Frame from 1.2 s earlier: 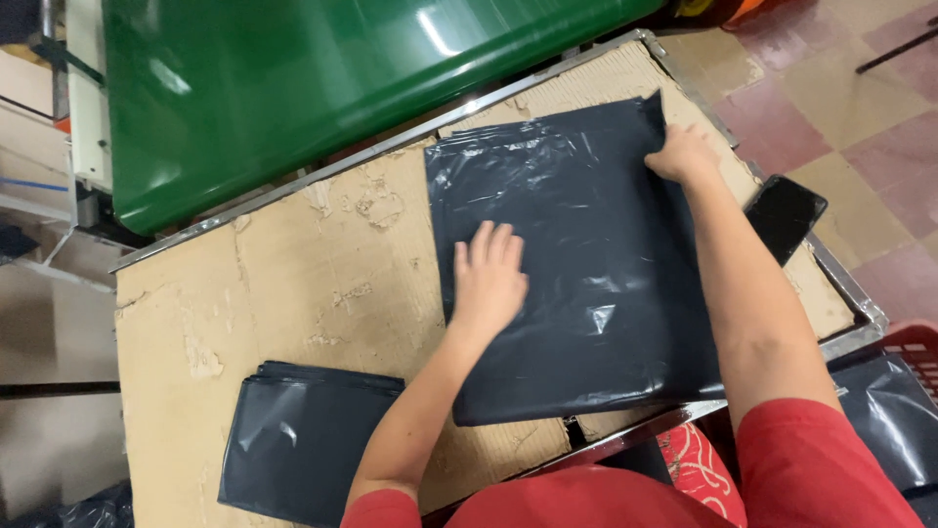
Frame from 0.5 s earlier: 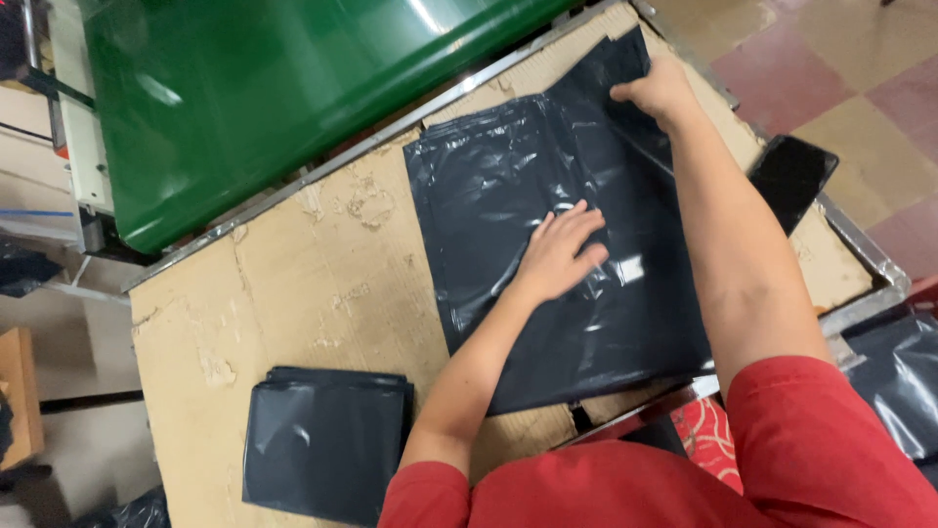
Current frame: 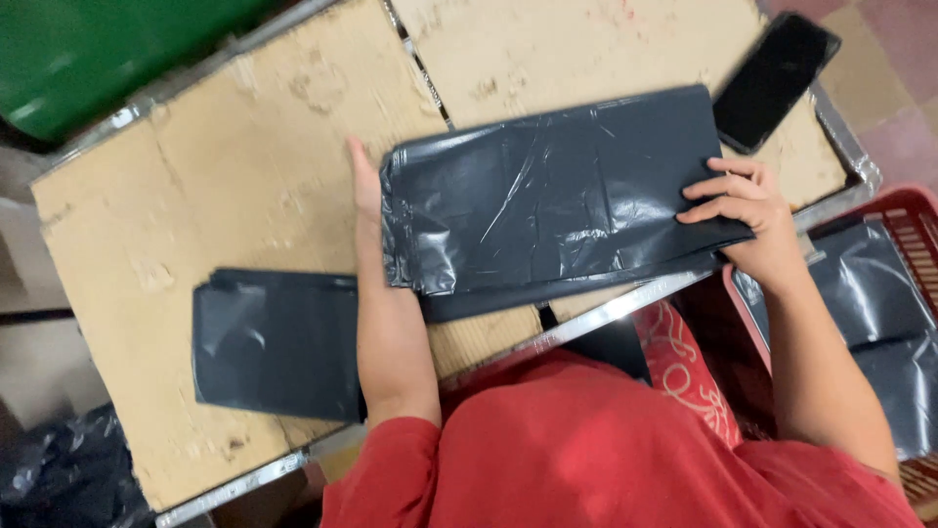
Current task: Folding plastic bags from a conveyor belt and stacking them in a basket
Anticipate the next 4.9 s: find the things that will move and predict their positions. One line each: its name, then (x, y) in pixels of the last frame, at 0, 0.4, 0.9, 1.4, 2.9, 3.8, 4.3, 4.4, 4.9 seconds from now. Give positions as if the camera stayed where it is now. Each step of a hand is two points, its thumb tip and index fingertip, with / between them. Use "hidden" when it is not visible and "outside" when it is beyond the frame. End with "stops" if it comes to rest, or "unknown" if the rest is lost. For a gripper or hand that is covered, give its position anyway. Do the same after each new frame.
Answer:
black plastic bag: (557, 198) (556, 214) (558, 213) (563, 213) (617, 192) (300, 314) (271, 352) (257, 364) hidden
stack of folded black plastic bags: (278, 345) (278, 345) (278, 345) (278, 345) (278, 345) (278, 345) (278, 345) (274, 355) (264, 385)
left hand: (369, 129)/(437, 138) (417, 174)/(387, 158) (533, 261)/(494, 199) (527, 335)/(512, 326) (592, 102)/(591, 83) (200, 340)/(198, 312) (198, 344)/(193, 352) (206, 342)/(189, 352) (229, 337)/(210, 323)
right hand: (692, 216)/(683, 218) (667, 291)/(665, 207) (590, 190)/(612, 136) (528, 324)/(528, 284) (705, 210)/(709, 196) (350, 275)/(339, 256) (291, 337)/(270, 295) (297, 396)/(256, 357) (321, 392)/(281, 314)

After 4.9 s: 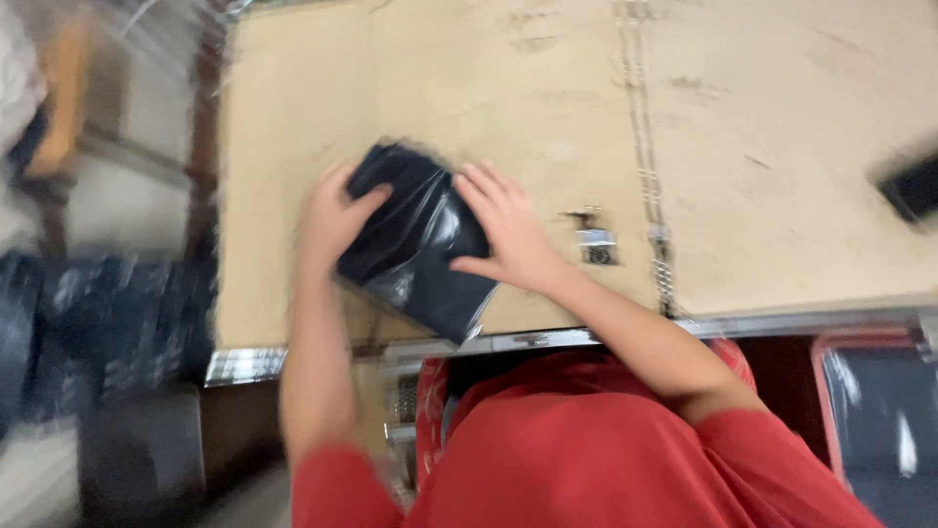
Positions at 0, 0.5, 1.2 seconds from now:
stack of folded black plastic bags: (415, 242) (753, 294) (911, 424)
left hand: (400, 189)/(383, 173) (819, 298)/(813, 192) (804, 428)/(827, 419)
right hand: (452, 275)/(454, 187) (771, 366)/(780, 358) outside/(932, 470)

